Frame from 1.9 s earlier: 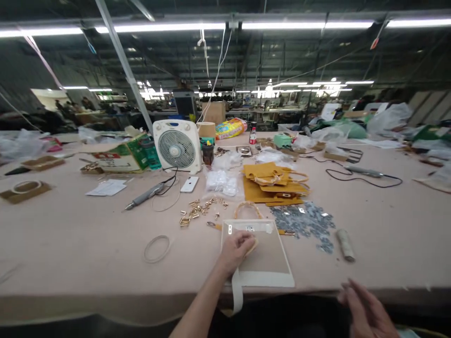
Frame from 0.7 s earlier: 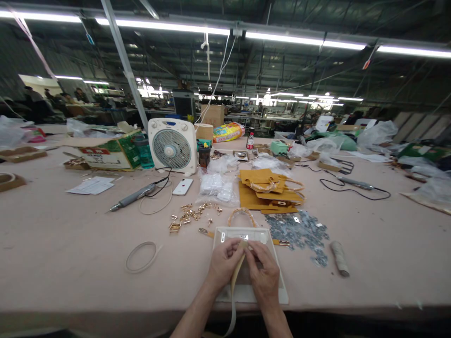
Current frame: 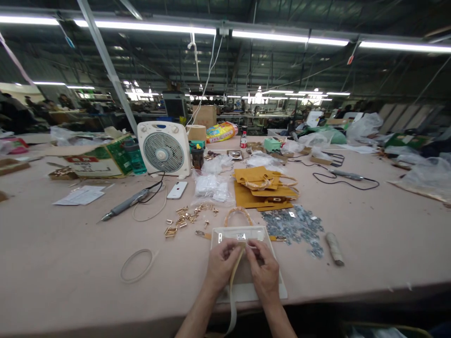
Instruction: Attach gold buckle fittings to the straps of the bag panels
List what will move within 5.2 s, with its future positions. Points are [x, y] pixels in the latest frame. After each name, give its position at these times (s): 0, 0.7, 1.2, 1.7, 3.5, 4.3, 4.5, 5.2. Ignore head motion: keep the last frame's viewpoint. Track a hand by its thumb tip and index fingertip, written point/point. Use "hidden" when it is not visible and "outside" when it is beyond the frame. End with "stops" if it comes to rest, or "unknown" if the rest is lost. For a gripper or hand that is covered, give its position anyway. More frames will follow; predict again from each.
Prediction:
long beige tape strip: [231, 291] [234, 293] [235, 296] [235, 298] hidden [237, 297] [232, 296] [231, 304]
left hand: [241, 248]/[241, 245] [238, 249]/[241, 247] [239, 252]/[245, 253] [239, 254]/[245, 254] [251, 255]/[245, 252] [231, 240]/[229, 244] [237, 244]/[232, 246] [239, 257]/[237, 259]
right hand: [249, 249]/[248, 242] [250, 249]/[246, 258] [251, 250]/[247, 257] [252, 250]/[248, 260] [247, 258]/[247, 259] [249, 280]/[247, 283] [258, 263]/[250, 268] [242, 268]/[240, 270]

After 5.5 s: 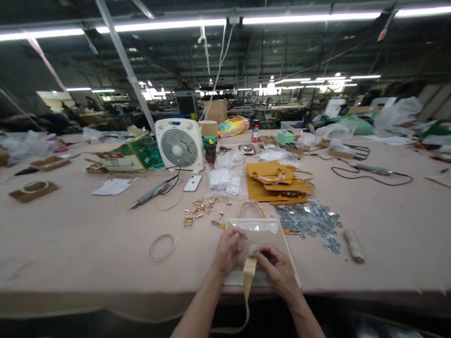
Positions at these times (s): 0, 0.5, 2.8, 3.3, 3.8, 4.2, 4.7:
long beige tape strip: [247, 293] [247, 291] [217, 284] [222, 276] [210, 295] [186, 310] [180, 324]
left hand: [241, 236]/[244, 238] [259, 254]/[260, 250] unknown
right hand: [256, 254]/[256, 254] [263, 246]/[263, 240] [243, 234]/[243, 231] [240, 238]/[239, 229] [229, 258]/[230, 235] [231, 253]/[230, 238] [222, 259]/[221, 249]

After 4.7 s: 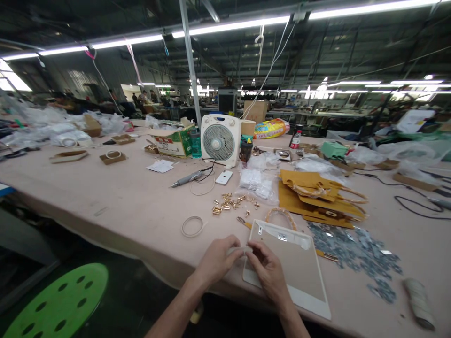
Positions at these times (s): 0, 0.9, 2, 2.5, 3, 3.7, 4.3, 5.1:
long beige tape strip: [205, 294] [196, 313] [198, 308] [197, 307] [198, 309] [222, 278] stops
left hand: [242, 251]/[240, 253] [239, 252]/[239, 257] [242, 252]/[244, 256] [241, 252]/[244, 256] [242, 252]/[244, 258] [242, 241]/[244, 247] stops
right hand: [248, 253]/[247, 244] [246, 256]/[241, 254] [247, 255]/[244, 258] [246, 254]/[243, 252] [249, 254]/[246, 259] [275, 244]/[270, 244] [284, 227]/[284, 234] [284, 230]/[283, 231]

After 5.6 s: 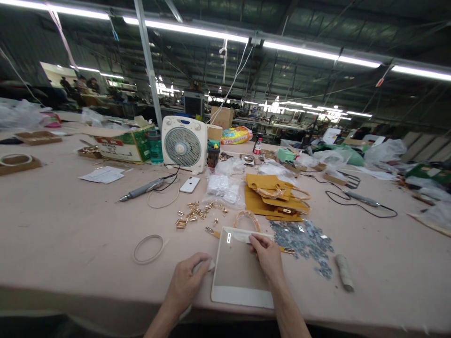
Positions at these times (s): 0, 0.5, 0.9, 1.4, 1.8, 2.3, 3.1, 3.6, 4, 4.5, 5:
long beige tape strip: [186, 312] [187, 311] [186, 312] [187, 312] [186, 313] [180, 318] [184, 320] [184, 319] [182, 316] [181, 314] [181, 304]
left hand: [209, 261]/[213, 262] [209, 262]/[213, 263] [209, 262]/[213, 264] [210, 262]/[212, 264] [209, 262]/[212, 263] [205, 261]/[210, 254] [205, 270]/[211, 249] [206, 271]/[212, 252] [207, 269]/[212, 274] [207, 267]/[208, 274] [202, 255]/[202, 264]
right hand: [251, 236]/[250, 236] [251, 236]/[250, 237] [250, 239]/[251, 238] [252, 239]/[259, 235] [254, 238]/[256, 238] [254, 243]/[257, 240] [211, 268]/[206, 266] [213, 267]/[210, 272] [213, 267]/[209, 272] [214, 268]/[210, 274] [226, 262]/[224, 263]

